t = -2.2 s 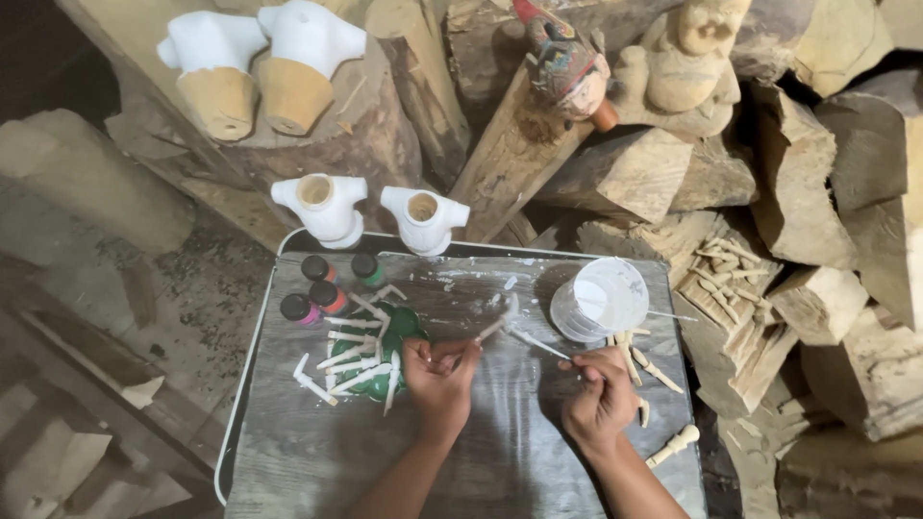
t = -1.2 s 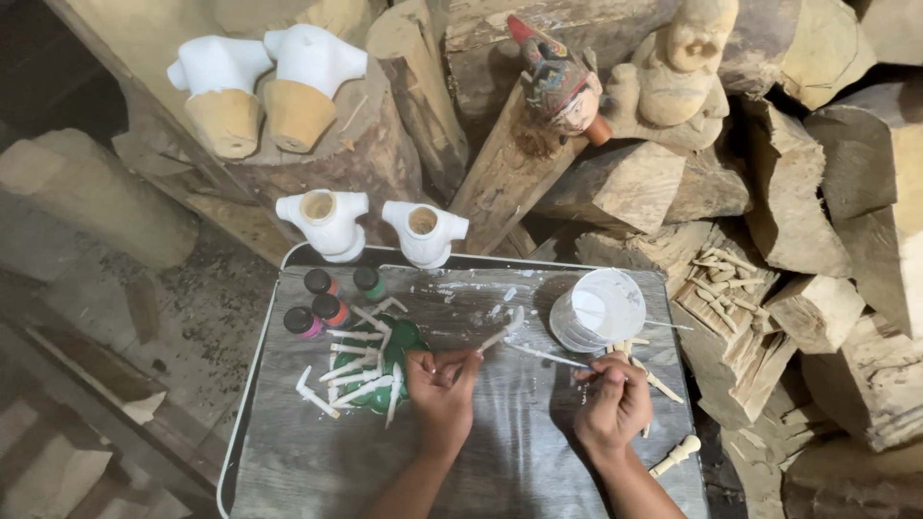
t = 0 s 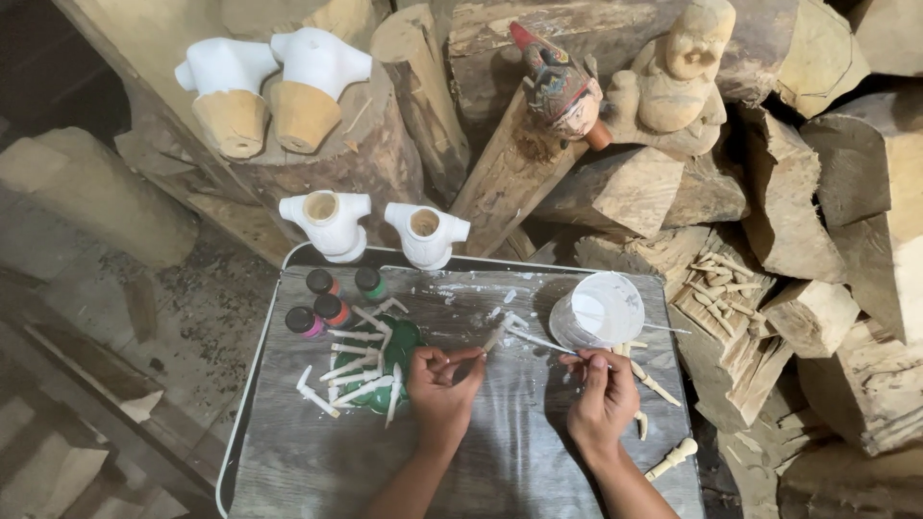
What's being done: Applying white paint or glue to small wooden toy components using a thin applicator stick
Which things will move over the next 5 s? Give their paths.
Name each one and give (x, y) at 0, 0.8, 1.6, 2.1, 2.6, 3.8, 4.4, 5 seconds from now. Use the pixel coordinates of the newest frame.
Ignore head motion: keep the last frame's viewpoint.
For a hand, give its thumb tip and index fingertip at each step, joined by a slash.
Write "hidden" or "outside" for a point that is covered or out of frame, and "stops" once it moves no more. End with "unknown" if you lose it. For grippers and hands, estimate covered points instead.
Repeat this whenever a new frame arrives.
thin white paintbrush with blue end: (548, 343) (546, 364) (549, 358) (550, 356) (536, 366) (551, 355) (542, 367) (642, 334)
right hand: (602, 359)/(586, 358) (608, 391)/(592, 381) (600, 376)/(583, 370) (606, 387)/(594, 378) (587, 393)/(574, 386) (612, 381)/(597, 375) (606, 382)/(589, 379) (721, 381)/(709, 371)

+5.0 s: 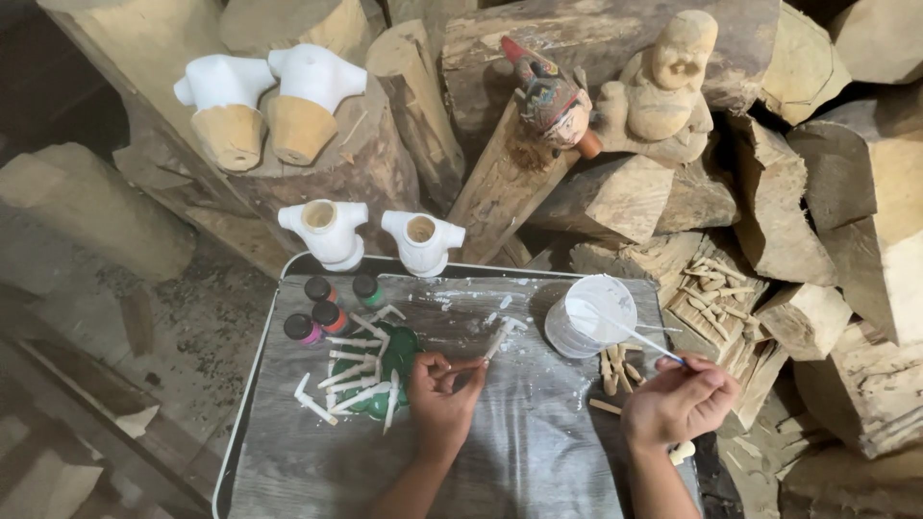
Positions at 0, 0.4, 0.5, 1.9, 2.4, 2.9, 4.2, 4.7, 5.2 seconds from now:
thin white paintbrush with blue end: (637, 336) (629, 332) (633, 335) (615, 307) (624, 313) (637, 318) (545, 351) (553, 351) (539, 358)
bent wooden puppet arm coated white: (498, 340) (505, 349) (502, 353) (513, 351) (513, 355) (509, 351) (505, 344) stops
right hand: (715, 380)/(703, 371) (700, 360)/(685, 356) (694, 356)/(681, 352) (631, 315)/(629, 310) (657, 326)/(650, 324) (681, 328)/(662, 326) (596, 350)/(587, 350) (603, 350)/(596, 353) (589, 362)/(584, 363)

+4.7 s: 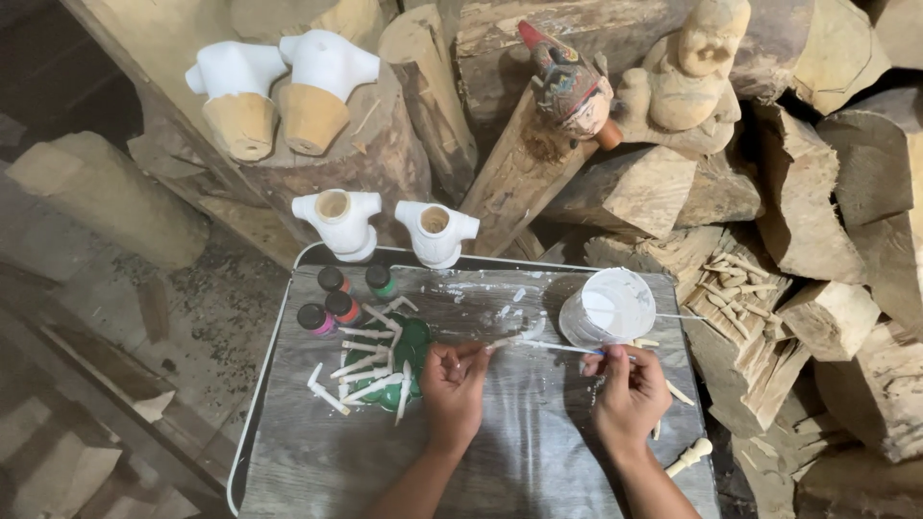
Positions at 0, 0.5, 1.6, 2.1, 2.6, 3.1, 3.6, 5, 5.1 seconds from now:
thin white paintbrush with blue end: (565, 347) (551, 354) (559, 352) (540, 363) (551, 363) (544, 358) (553, 355) (556, 372) (561, 376)
left hand: (486, 354)/(462, 367) (485, 353)/(461, 363) (488, 354)/(462, 370) (486, 353)/(457, 369) (484, 354)/(452, 368) (486, 355)/(452, 368) (491, 357)/(455, 366) (490, 354)/(459, 347) (486, 354)/(463, 349)
right hand: (617, 348)/(610, 351) (603, 360)/(597, 360) (607, 370)/(605, 369) (591, 384)/(586, 380) (597, 378)/(592, 376) (589, 371)/(581, 374) (596, 372)/(591, 371) (627, 403)/(611, 394) (631, 412)/(615, 401)

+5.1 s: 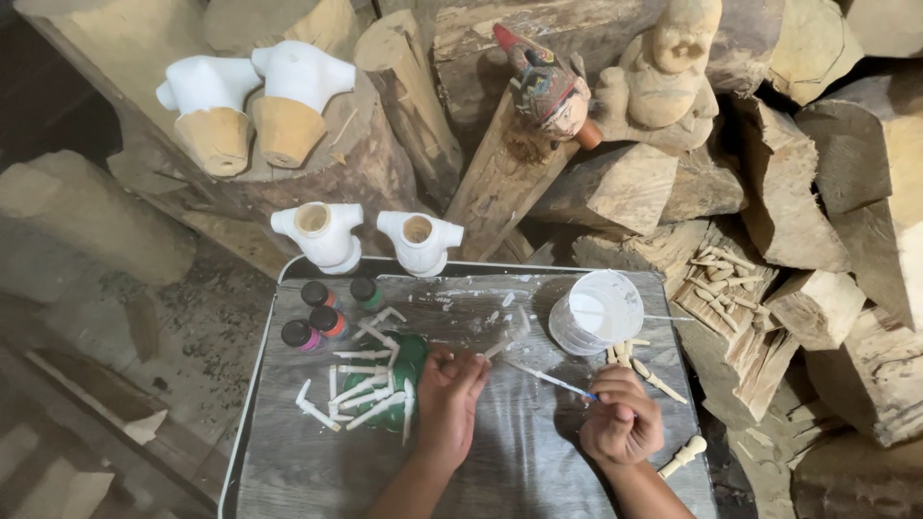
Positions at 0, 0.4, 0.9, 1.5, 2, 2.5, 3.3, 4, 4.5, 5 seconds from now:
thin white paintbrush with blue end: (554, 381) (564, 379) (555, 369) (539, 374) (550, 365) (547, 362) (540, 373) (548, 371) (558, 370) (577, 362)
left hand: (477, 361)/(454, 356) (487, 368)/(471, 373) (487, 367)/(472, 376) (486, 360)/(472, 372) (487, 363)/(470, 374) (485, 361)/(478, 365) (486, 361)/(471, 370) (489, 362)/(474, 374) (494, 363)/(466, 370) (503, 367)/(474, 375)
right hand: (624, 415)/(608, 403) (650, 420)/(634, 410) (627, 414)/(609, 401) (592, 411)/(589, 402) (609, 405)/(602, 393) (602, 400)/(596, 388) (607, 407)/(596, 394) (614, 401)/(602, 388) (635, 403)/(622, 396) (653, 401)/(638, 392)

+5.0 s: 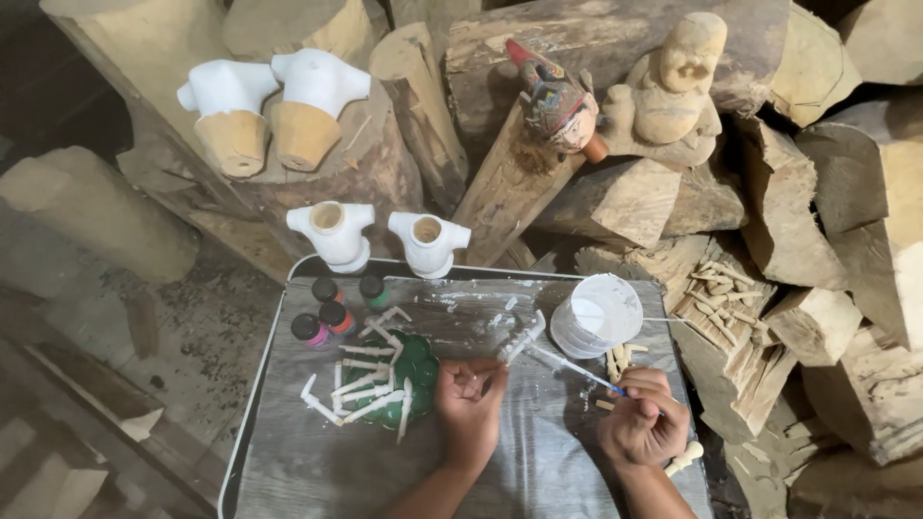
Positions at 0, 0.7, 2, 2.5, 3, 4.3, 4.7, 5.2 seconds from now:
thin white paintbrush with blue end: (577, 368) (618, 300) (611, 305) stops
bent wooden puppet arm coated white: (522, 340) (526, 342) (524, 343) (442, 360) (387, 388) (396, 396) stops
left hand: (504, 371)/(476, 377) (506, 376)/(477, 376) (505, 372)/(480, 369) (420, 389)/(396, 389) (373, 428)/(346, 440) (386, 426)/(370, 436) (449, 454)/(454, 446) (524, 367)/(526, 369)
right hand: (651, 407)/(636, 398) (643, 355)/(647, 346) (541, 407)/(523, 424) (537, 376)/(523, 407) (532, 368)/(520, 401) (527, 370)/(515, 399) (527, 370)/(513, 393) (535, 368)/(531, 363)

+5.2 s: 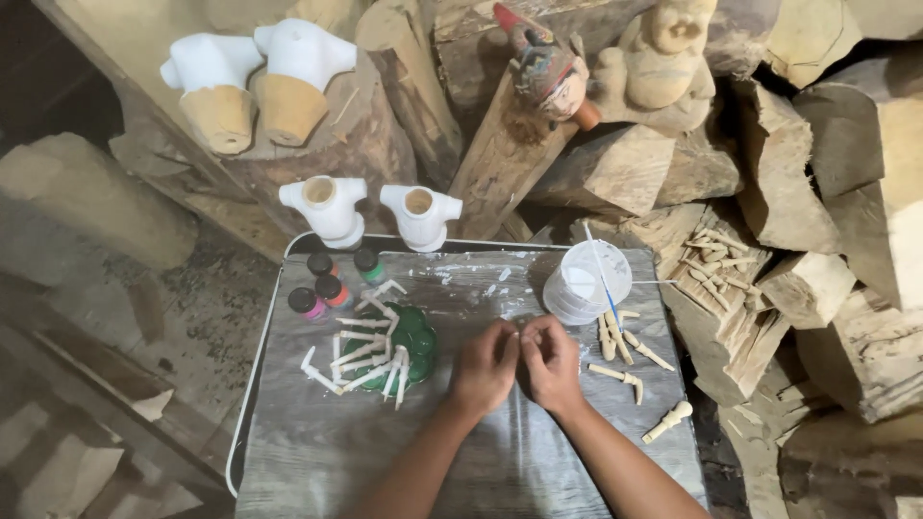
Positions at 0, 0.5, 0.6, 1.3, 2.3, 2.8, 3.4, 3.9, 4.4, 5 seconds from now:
small unpainted wooden puppet limb: (606, 339) (606, 339) (606, 339) (606, 339) (606, 339) (606, 339) (599, 333) (578, 361) (524, 358) (508, 341)
left hand: (515, 336)/(518, 338) (517, 340)/(522, 343) (517, 339)/(522, 344) (519, 339)/(521, 343) (514, 344)/(521, 343) (513, 345)/(520, 344) (513, 344)/(520, 344) (515, 346)/(522, 347) (524, 360)/(538, 346) (517, 347)/(529, 341)
right hand: (527, 337)/(523, 332) (523, 338)/(520, 336) (523, 339)/(520, 337) (525, 347)/(527, 341) (607, 384)/(600, 361) (601, 379)/(596, 362) (598, 376)/(594, 359) (566, 385)/(565, 360) (528, 365)/(521, 358) (551, 348)/(553, 346)

